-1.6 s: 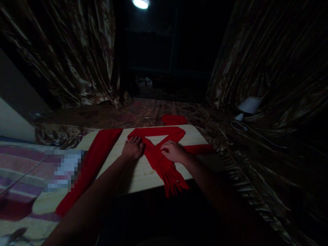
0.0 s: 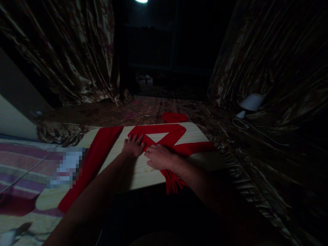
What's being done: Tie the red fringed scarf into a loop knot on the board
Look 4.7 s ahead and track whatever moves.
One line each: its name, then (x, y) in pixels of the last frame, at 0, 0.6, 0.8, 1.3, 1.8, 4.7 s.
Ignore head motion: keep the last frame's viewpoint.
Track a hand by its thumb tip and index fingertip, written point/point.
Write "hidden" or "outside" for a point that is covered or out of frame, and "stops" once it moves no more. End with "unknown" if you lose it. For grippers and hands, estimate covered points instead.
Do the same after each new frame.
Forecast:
red fringed scarf: (161, 143) (162, 145) (162, 145) (157, 149) (157, 148) (165, 148)
left hand: (145, 143)/(142, 135) (144, 143)/(141, 135) (144, 143)/(141, 135) (144, 142)/(141, 134) (147, 143)/(147, 135) (162, 156)/(164, 147)
right hand: (148, 162)/(147, 158) (148, 159)/(147, 157) (148, 161)/(147, 158) (157, 147)/(163, 137) unknown

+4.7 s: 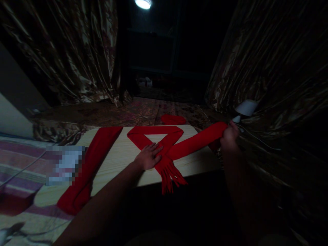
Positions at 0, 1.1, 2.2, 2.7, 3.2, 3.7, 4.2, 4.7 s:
red fringed scarf: (164, 149) (159, 146) (150, 149) (149, 149) (147, 152) (147, 149) (149, 148) (151, 150)
left hand: (161, 156)/(162, 147) (134, 137)/(141, 136) (141, 144)/(141, 141) (127, 142)/(128, 140) unknown
right hand: (227, 127)/(229, 120) (137, 158)/(133, 148) (154, 149)/(152, 139) (151, 154)/(153, 152) (152, 154)/(152, 151) (152, 154)/(152, 151) (152, 154)/(153, 151) (166, 149)/(163, 151)

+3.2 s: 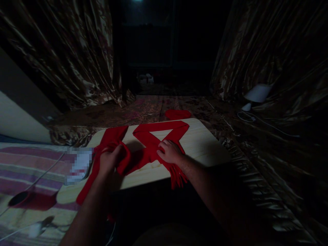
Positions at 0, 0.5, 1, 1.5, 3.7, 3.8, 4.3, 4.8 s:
right hand: (158, 151)/(159, 148) (158, 151)/(159, 148) (159, 150)/(159, 147) (172, 145)/(170, 146) (161, 160)/(164, 160) (163, 153)/(164, 155) (154, 160)/(157, 145) unknown

